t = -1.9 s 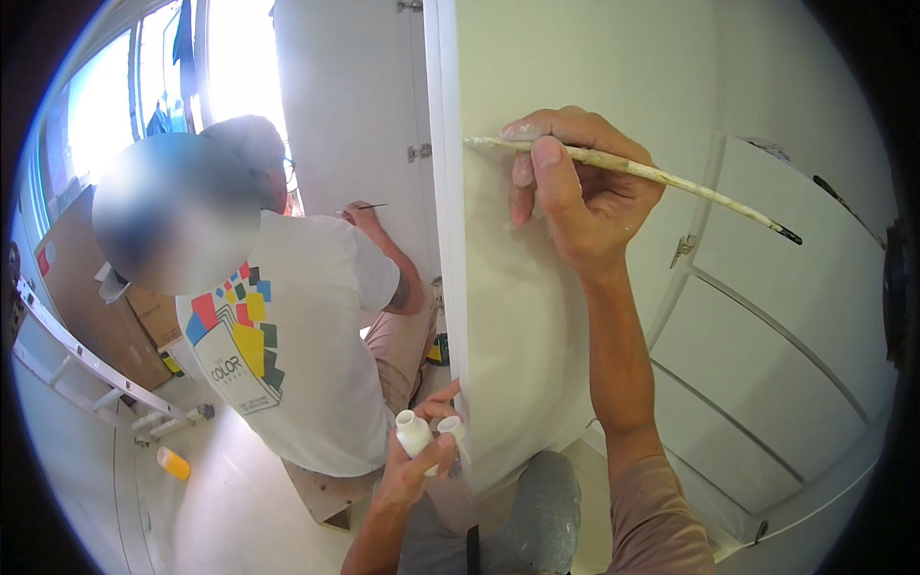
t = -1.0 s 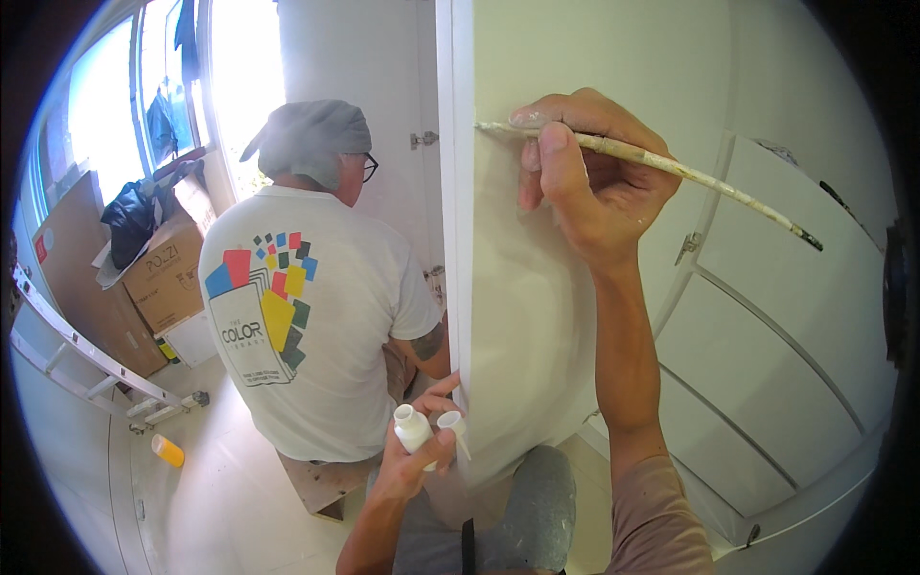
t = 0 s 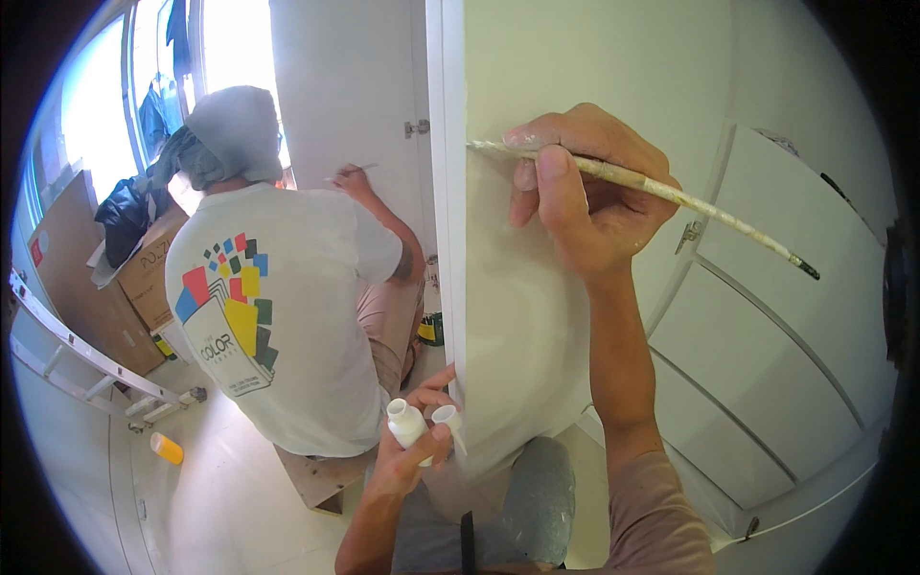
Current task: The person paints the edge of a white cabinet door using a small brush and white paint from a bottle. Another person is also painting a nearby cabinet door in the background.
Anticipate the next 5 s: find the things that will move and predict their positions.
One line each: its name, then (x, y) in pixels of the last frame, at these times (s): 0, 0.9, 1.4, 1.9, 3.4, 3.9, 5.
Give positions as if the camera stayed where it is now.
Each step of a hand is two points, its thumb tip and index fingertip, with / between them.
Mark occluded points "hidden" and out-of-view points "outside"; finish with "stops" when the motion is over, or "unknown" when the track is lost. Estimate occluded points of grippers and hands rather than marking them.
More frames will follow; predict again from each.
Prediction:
thin paintbrush: (650, 185) (639, 191) (638, 206) (641, 204) (664, 112) (670, 122) (666, 111)
right hand: (550, 136)/(521, 137) (540, 152)/(515, 154) (534, 168)/(507, 165) (539, 173)/(514, 168) (554, 75)/(523, 72) (544, 103)/(522, 102) (547, 51)/(521, 34)

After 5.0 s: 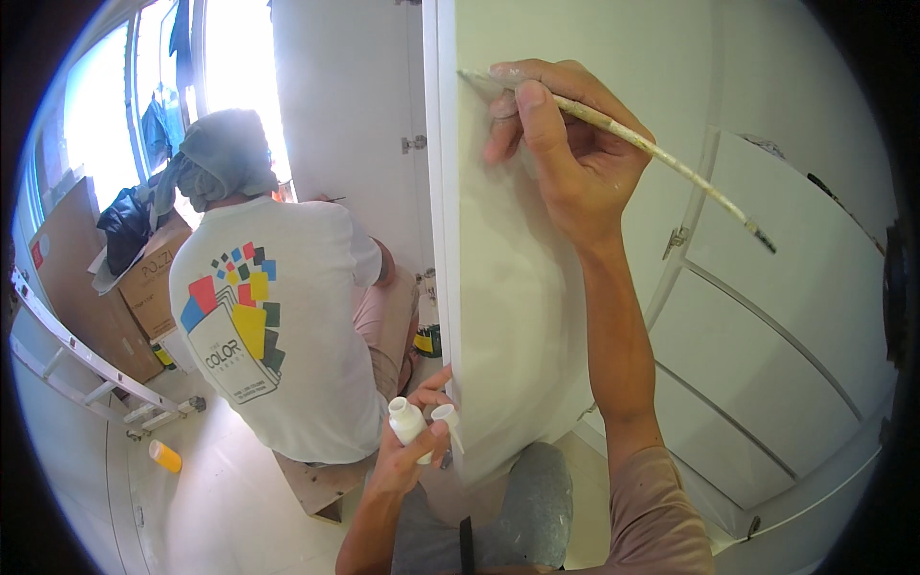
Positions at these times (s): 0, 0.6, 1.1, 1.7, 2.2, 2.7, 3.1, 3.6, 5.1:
thin paintbrush: (630, 137) (642, 86) (633, 90) (641, 134) (636, 170) (648, 188) (625, 229) (609, 227) (606, 230)
right hand: (521, 87)/(498, 72) (532, 39)/(504, 28) (535, 46)/(503, 42) (528, 95)/(512, 102) (536, 130)/(510, 133) (517, 167)/(503, 169) (519, 199)/(507, 192) (523, 188)/(497, 184) (514, 212)/(501, 209)

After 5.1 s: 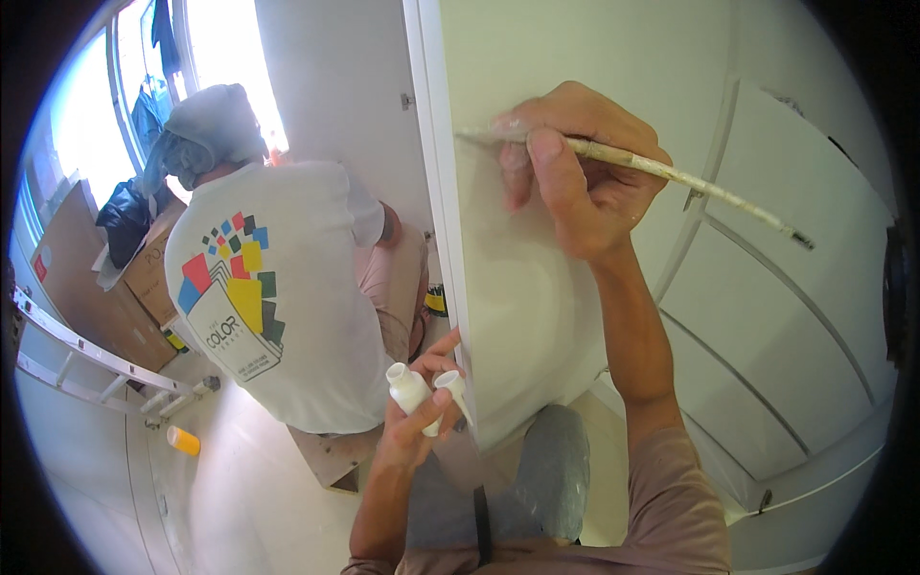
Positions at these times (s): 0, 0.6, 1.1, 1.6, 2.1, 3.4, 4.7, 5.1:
thin paintbrush: (638, 162) (637, 156) (649, 165) (650, 182) (604, 252) (514, 446) (580, 259) (606, 190)
small white paint bottle: (411, 392) (411, 393) (411, 394) (410, 394) (409, 404) (425, 430) (435, 421) (443, 421)
white nozzle bottle cap: (450, 384) (450, 386) (450, 386) (450, 386) (448, 394) (454, 418) (463, 407) (471, 408)
left hand: (444, 394)/(456, 373) (444, 395)/(454, 373) (443, 395)/(456, 374) (443, 396)/(455, 373) (441, 404)/(450, 383) (463, 434)/(449, 415) (472, 416)/(460, 406) (476, 417)/(467, 404)
right hand: (525, 142)/(509, 138) (530, 110)/(499, 110) (520, 141)/(500, 141) (535, 157)/(503, 159) (538, 238)/(525, 231) (473, 439)/(471, 422) (568, 262)/(539, 245) (562, 179)/(538, 167)

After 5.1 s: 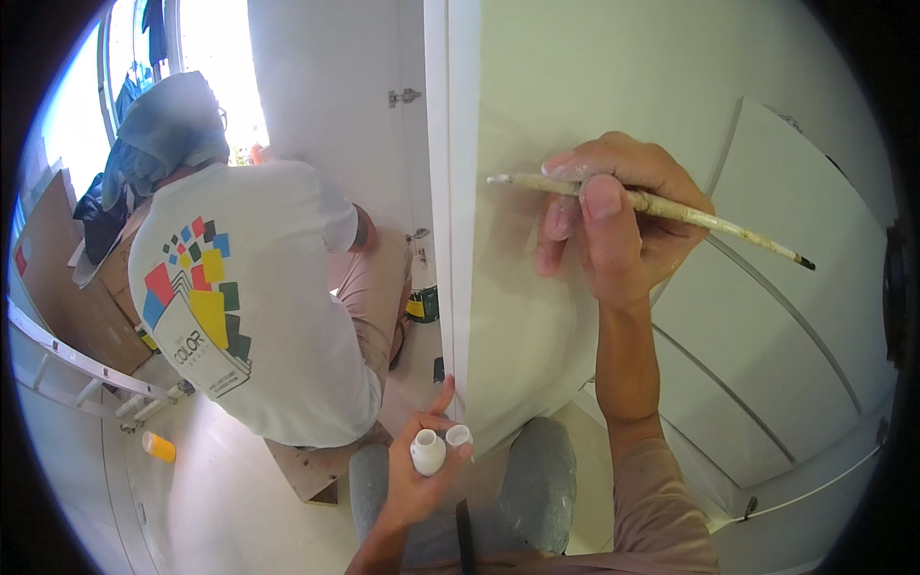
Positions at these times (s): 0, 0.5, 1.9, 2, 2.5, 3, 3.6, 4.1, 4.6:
thin paintbrush: (654, 206) (626, 228) (620, 273) (622, 283) (629, 272) (634, 323) outside outside outside
small white paint bottle: (427, 451) (434, 458) (433, 461) (431, 463) (429, 459) (434, 472) (398, 528) (374, 568) (366, 570)
white nozzle bottle cap: (459, 437) (464, 443) (464, 444) (463, 447) (463, 441) (467, 455) (432, 517) (406, 563) (397, 565)
left hand: (465, 447)/(453, 433) (474, 452)/(461, 439) (474, 455)/(460, 442) (472, 456)/(459, 444) (469, 453)/(456, 441) (475, 466)/(462, 454) (441, 528)/(427, 514) (413, 571)/(403, 560) (406, 574)/(393, 563)
right hand: (599, 187)/(562, 168) (568, 195)/(541, 175) (552, 246)/(534, 222) (543, 251)/(526, 228) (534, 238)/(519, 220) (554, 290)/(538, 265) (436, 544)/(419, 507) outside outside

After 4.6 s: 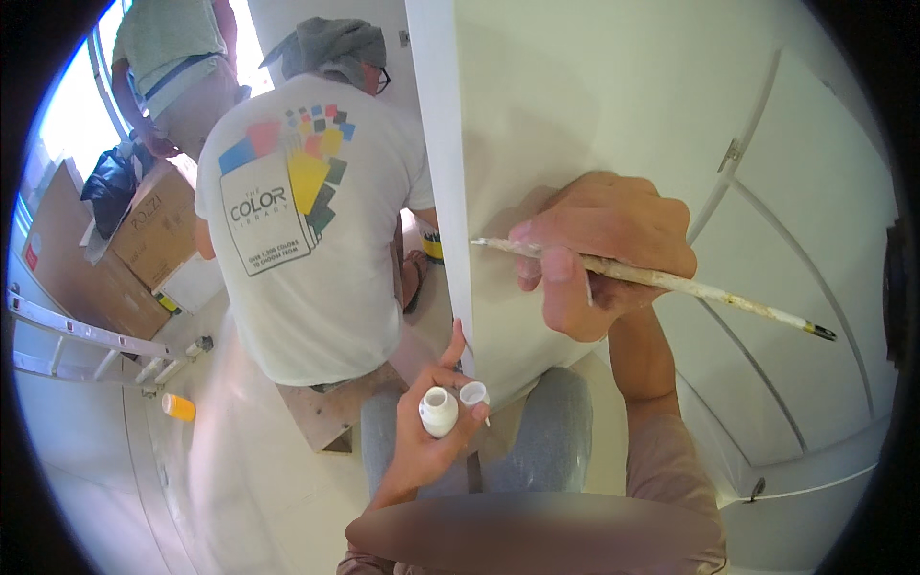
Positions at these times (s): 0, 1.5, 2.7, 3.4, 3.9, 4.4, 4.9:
thin paintbrush: (655, 279) (607, 76) (597, 112) (577, 97) (589, 112) (586, 117) (580, 120)
small white paint bottle: (438, 411) (487, 283) (492, 275) (483, 263) stops
white nozzle bottle cap: (473, 395) (514, 272) (518, 264) (510, 253) stops
left hand: (482, 405)/(469, 394) (522, 280)/(509, 272) (527, 272)/(515, 262) (519, 260)/(505, 252) stops
right hand: (553, 229)/(533, 216) (566, 63)/(554, 63) (564, 102)/(550, 96) (547, 87)/(534, 86) (549, 101)/(538, 98) (546, 106)/(537, 100) (543, 114)/(534, 102)

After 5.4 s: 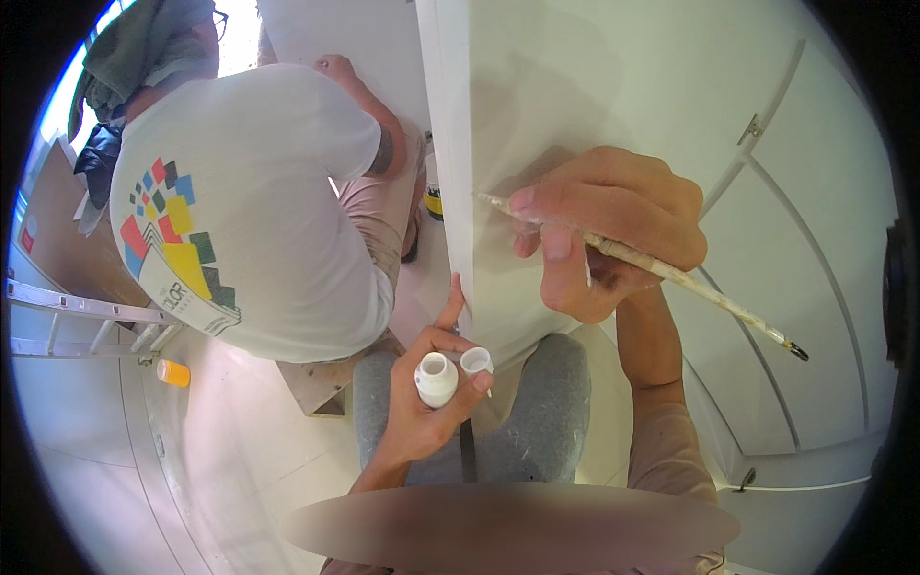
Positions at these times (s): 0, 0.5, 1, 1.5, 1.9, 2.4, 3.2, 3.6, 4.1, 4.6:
thin paintbrush: (644, 262) (646, 280) (665, 327) (661, 321) (648, 335) (718, 446) (713, 343) (713, 346) (626, 363) (637, 376)
small white paint bottle: (436, 378) (435, 384) (441, 396) (434, 412) (437, 417) stops
white nozzle bottle cap: (476, 362) (477, 367) (481, 380) (476, 396) (477, 402) (470, 409) stops
left hand: (487, 375)/(472, 360) (487, 381)/(473, 367) (489, 392)/(475, 378) (484, 407)/(469, 394) (486, 411)/(472, 399) (481, 421)/(467, 405) stops
right hand: (556, 200)/(530, 187) (565, 222)/(537, 215) (571, 264)/(543, 259) (586, 251)/(584, 247) (580, 271)/(577, 225) (729, 426)/(701, 301) (583, 236)/(593, 195) (587, 242)/(595, 200) (581, 258)/(559, 246) (593, 285)/(569, 268)

